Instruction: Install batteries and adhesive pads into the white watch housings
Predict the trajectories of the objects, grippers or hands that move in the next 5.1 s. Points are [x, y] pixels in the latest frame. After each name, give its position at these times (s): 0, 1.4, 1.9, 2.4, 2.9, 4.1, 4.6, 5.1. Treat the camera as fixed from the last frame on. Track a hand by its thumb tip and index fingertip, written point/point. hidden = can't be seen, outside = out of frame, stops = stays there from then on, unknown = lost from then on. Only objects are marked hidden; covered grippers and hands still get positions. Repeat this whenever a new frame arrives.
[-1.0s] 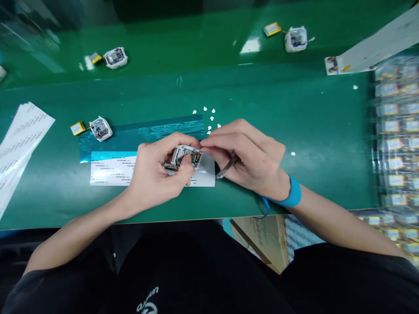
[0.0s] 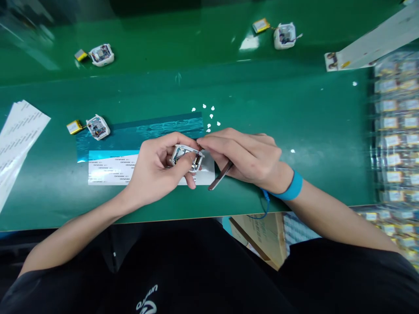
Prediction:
metal tweezers: [221, 175] [227, 129] [225, 129] [224, 152] [231, 133] [244, 120] [251, 109] [255, 125]
white watch housing with battery: [187, 158] [192, 159] [194, 155] [187, 158] [186, 154] [201, 164] [186, 138] [199, 151]
left hand: [200, 154]/[200, 155] [201, 156]/[192, 152] [209, 153]/[190, 149] [192, 155]/[193, 159] [194, 152]/[194, 155] [205, 165]/[215, 160] [184, 130]/[190, 137] [194, 148]/[197, 148]
right hand: [215, 143]/[197, 144] [195, 150]/[197, 152] [197, 143]/[198, 152] [208, 159]/[220, 176] [213, 145]/[209, 160] [217, 132]/[213, 151] [223, 120]/[215, 135] [218, 128]/[211, 134]

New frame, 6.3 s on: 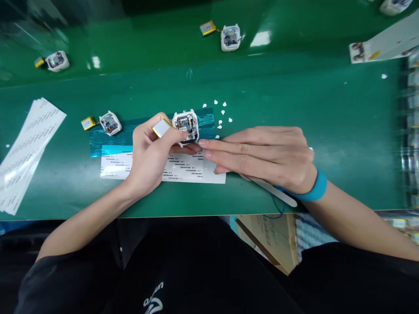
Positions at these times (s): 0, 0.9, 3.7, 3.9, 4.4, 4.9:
metal tweezers: [249, 177] [251, 164] hidden [243, 124] [233, 130] [237, 117]
white watch housing with battery: [186, 126] [186, 100] [20, 16] stops
empty blue backing film: [141, 132] [141, 132] [141, 132] [81, 97] outside outside
left hand: [187, 132]/[169, 139] [186, 107]/[173, 106] [58, 134]/[80, 135] outside outside outside
right hand: [216, 164]/[201, 162] [214, 154]/[203, 145] unknown

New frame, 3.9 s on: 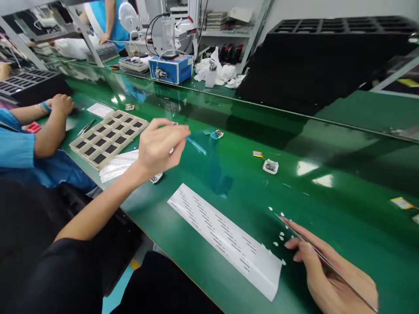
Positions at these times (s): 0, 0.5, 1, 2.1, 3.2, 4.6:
metal tweezers: [324, 260] [312, 257] [317, 248] [314, 244] [378, 245] [328, 242]
empty blue backing film: [211, 161] [271, 91] [250, 125] [244, 123] stops
left hand: [183, 138]/[195, 139] [246, 96]/[249, 86] [258, 108]/[254, 114] unknown
right hand: [295, 238]/[281, 220] [296, 241]/[278, 220] [309, 239]/[275, 216] [322, 239]/[273, 214] [385, 231]/[325, 212] [323, 237]/[302, 238]

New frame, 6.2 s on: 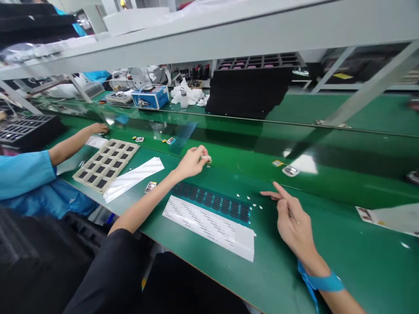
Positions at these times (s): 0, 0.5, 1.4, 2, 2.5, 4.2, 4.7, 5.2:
metal tweezers: [290, 212] [245, 211] [252, 244] [262, 245] [276, 218] hidden hidden hidden
white watch housing with battery: [206, 160] [223, 194] [234, 211] [235, 214] [234, 209] [223, 215] [221, 216] [219, 216]
left hand: [213, 158]/[210, 157] [227, 192]/[224, 190] [229, 206]/[234, 209] [235, 215]/[238, 214] [233, 209]/[234, 206] [240, 226]/[239, 219] unknown
right hand: [279, 200]/[276, 180] [238, 208]/[231, 193] [235, 217]/[230, 214] [242, 218]/[238, 214] [262, 204]/[255, 193] [233, 218]/[234, 218] unknown

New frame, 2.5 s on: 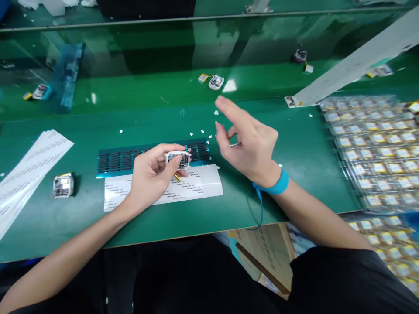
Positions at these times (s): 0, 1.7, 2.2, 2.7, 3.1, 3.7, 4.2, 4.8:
metal tweezers: [234, 140] hidden hidden hidden [218, 149] [219, 145] [218, 147] [228, 146]
white watch housing with battery: [178, 160] [187, 170] [186, 169] [184, 169] [185, 169] [185, 170] [184, 168] [193, 175]
left hand: [186, 156]/[185, 151] [199, 172]/[196, 163] unknown
right hand: [215, 131]/[204, 118] [188, 167]/[190, 166] unknown

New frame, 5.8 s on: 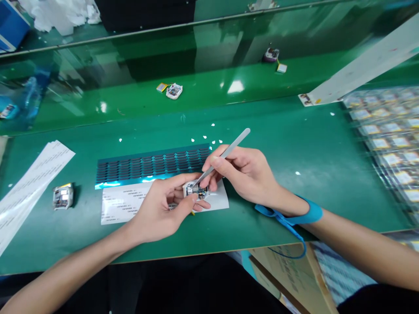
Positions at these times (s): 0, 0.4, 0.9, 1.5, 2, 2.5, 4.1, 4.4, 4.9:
metal tweezers: [223, 156] [245, 126] [235, 130] [240, 136] [254, 178] [224, 205] [206, 198] [223, 195] [223, 197]
white watch housing with battery: [195, 191] [197, 188] [207, 189] [201, 177] [149, 144] [165, 165] [91, 108] [80, 108] [60, 110]
white watch housing with battery: [174, 91] [174, 91] [174, 91] [174, 91] [174, 91] [174, 91] [174, 91] [174, 91] [114, 102]
left hand: [205, 196]/[211, 180] [197, 186]/[206, 175] [198, 182]/[208, 178] [194, 170]/[201, 169] [151, 144]/[157, 143] [175, 161]/[168, 162] [112, 114]/[105, 108] [111, 99]/[101, 88] [139, 104]/[135, 94]
right hand: [208, 159]/[207, 172] [241, 118]/[223, 134] [218, 133]/[213, 142] [223, 135]/[214, 136] [224, 163]/[214, 158] [206, 194]/[193, 193] [199, 178]/[175, 188] [208, 185]/[184, 184] [208, 186]/[185, 188]

